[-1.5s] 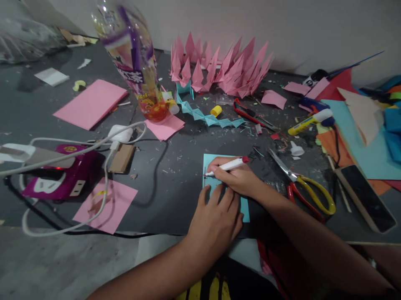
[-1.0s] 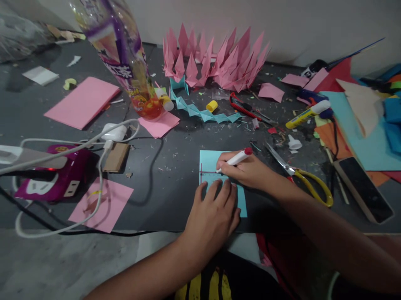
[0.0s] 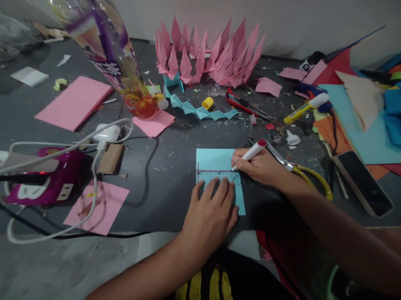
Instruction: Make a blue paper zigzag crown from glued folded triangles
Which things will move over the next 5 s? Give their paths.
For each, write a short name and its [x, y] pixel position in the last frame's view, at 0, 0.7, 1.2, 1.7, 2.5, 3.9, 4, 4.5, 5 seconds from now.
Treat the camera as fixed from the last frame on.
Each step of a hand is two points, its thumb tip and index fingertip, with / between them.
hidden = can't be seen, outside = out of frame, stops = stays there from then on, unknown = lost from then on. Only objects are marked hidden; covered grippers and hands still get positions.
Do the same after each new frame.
white marker with red end: [249, 154] [212, 153] [230, 153] [234, 156] [229, 159] [277, 193] [271, 196] [266, 199] [265, 197]
small light blue paper sheet: [219, 181] [219, 181] [219, 181] [219, 181] [219, 181] [209, 194] [208, 193] [205, 191] [207, 190]
left hand: [235, 204]/[234, 185] [236, 206]/[233, 185] [236, 205]/[233, 185] [236, 205]/[233, 185] [237, 208]/[234, 186] [191, 198]/[197, 188] [190, 199]/[194, 191] [214, 207]/[222, 192] [216, 208]/[223, 190]
right hand: [232, 159]/[240, 171] [197, 163]/[208, 171] [217, 162]/[233, 167] [215, 164]/[224, 171] [213, 167]/[221, 175] [255, 183]/[259, 178] [251, 186]/[253, 182] [247, 189]/[247, 185] [246, 187]/[246, 184]

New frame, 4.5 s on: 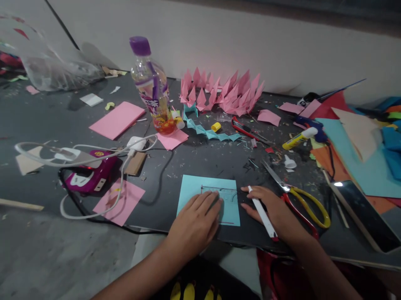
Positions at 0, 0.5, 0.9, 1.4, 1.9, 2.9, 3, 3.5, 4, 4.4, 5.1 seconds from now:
white marker with red end: [263, 214] [261, 212] [262, 213] [262, 213] [237, 175] [236, 178] [241, 177] [244, 176] [223, 173] [216, 174] [242, 173]
left hand: [215, 214]/[223, 202] [216, 216]/[224, 201] [216, 216]/[224, 201] [216, 215]/[224, 201] [235, 253]/[223, 200] [223, 244]/[226, 201] stops
right hand: [246, 203]/[246, 199] [245, 202]/[245, 198] [245, 202]/[245, 198] [245, 202]/[246, 197] [217, 172]/[214, 183] [218, 178]/[227, 189] [223, 179]/[232, 189] [228, 178]/[236, 189] [209, 176]/[218, 186] [199, 178]/[209, 187] [225, 177]/[233, 189]

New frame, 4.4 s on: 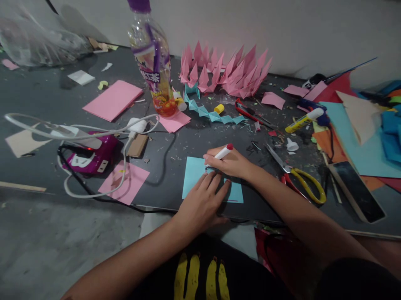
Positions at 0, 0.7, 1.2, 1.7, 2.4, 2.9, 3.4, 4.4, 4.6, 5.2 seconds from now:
white marker with red end: [220, 155] [246, 154] [240, 153] [219, 155] [248, 152] [247, 152] [251, 148] [246, 149] stops
left hand: [227, 221]/[229, 181] [225, 221]/[229, 181] [226, 220]/[229, 181] [226, 221]/[228, 181] [226, 221]/[229, 181] [225, 221]/[229, 181] [225, 219]/[229, 182] [222, 214]/[230, 181] [220, 213]/[229, 181] [216, 210]/[227, 181]
right hand: [203, 158]/[212, 168] [228, 158]/[236, 169] [224, 158]/[234, 168] [203, 158]/[216, 167] [231, 155]/[234, 168] [232, 154]/[235, 167] [235, 148]/[234, 162] [231, 146]/[230, 160] [231, 145]/[230, 159] [227, 150]/[227, 157]

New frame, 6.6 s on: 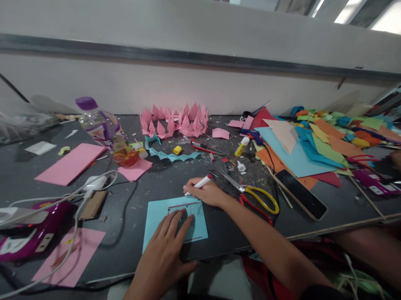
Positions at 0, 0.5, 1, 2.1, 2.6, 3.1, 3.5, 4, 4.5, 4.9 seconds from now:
white marker with red end: [199, 184] [199, 185] [219, 204] [235, 206] [225, 233] [231, 229] [230, 226] [232, 224] stops
small light blue paper sheet: [175, 220] [175, 220] [175, 220] [174, 218] [189, 234] stops
clear plastic ruler: [191, 209] [191, 209] [191, 209] [203, 178] [187, 212] [192, 214] [193, 212] [195, 210] [196, 210] [198, 210]
left hand: [192, 257]/[193, 218] [192, 257]/[193, 218] [178, 247]/[179, 224] [158, 251]/[167, 247] [209, 258]/[213, 252] [201, 229]/[204, 218] [203, 230]/[206, 217] [203, 231]/[208, 217] stops
right hand: [183, 189]/[185, 195] [183, 189]/[185, 195] [210, 217]/[204, 200] [226, 198]/[222, 200] [220, 223]/[211, 229] [223, 217]/[218, 223] [224, 216]/[218, 221] [226, 214]/[219, 219] stops

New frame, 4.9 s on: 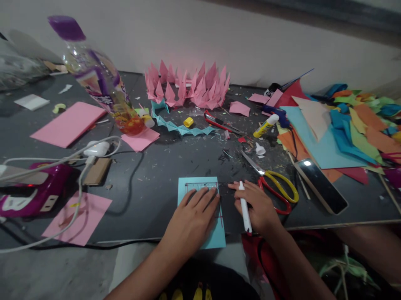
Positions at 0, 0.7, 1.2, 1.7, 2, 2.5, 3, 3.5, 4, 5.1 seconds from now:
white marker with red end: [245, 208] [245, 207] [246, 207] [245, 207] [246, 207] [246, 209] [247, 210] [246, 209] [247, 208] [208, 181]
left hand: [215, 211]/[221, 199] [215, 212]/[221, 198] [215, 212]/[221, 199] [216, 211]/[220, 197] [216, 211]/[220, 197] [216, 211]/[221, 197] [215, 212]/[221, 197] [215, 211]/[221, 197] [215, 213]/[221, 197] [222, 220]/[220, 201]
right hand: [237, 197]/[232, 201] [238, 198]/[233, 201] [238, 197]/[234, 200] [238, 197]/[234, 199] [239, 197]/[234, 199] [239, 199]/[234, 201] [239, 198]/[234, 201] [239, 198]/[234, 201] [240, 197]/[234, 198] [194, 185]/[193, 188]

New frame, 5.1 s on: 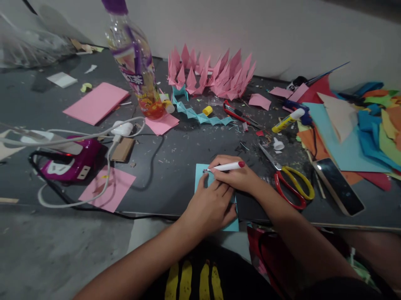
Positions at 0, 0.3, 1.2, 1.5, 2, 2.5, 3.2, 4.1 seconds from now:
white marker with red end: [226, 167] [237, 166] [231, 160] [222, 160] [241, 156] [218, 158] [247, 158] [258, 137]
left hand: [236, 205]/[235, 189] [236, 205]/[235, 185] [237, 205]/[236, 185] [236, 205]/[236, 186] [236, 205]/[235, 185] [235, 205]/[235, 187] [235, 205]/[235, 186] [227, 197]/[229, 182]
right hand: [212, 170]/[210, 173] [222, 171]/[221, 174] [220, 168]/[219, 170] [210, 168]/[209, 170] [232, 168]/[233, 171] [208, 167]/[208, 170] [234, 167]/[233, 171] [248, 146]/[256, 127]

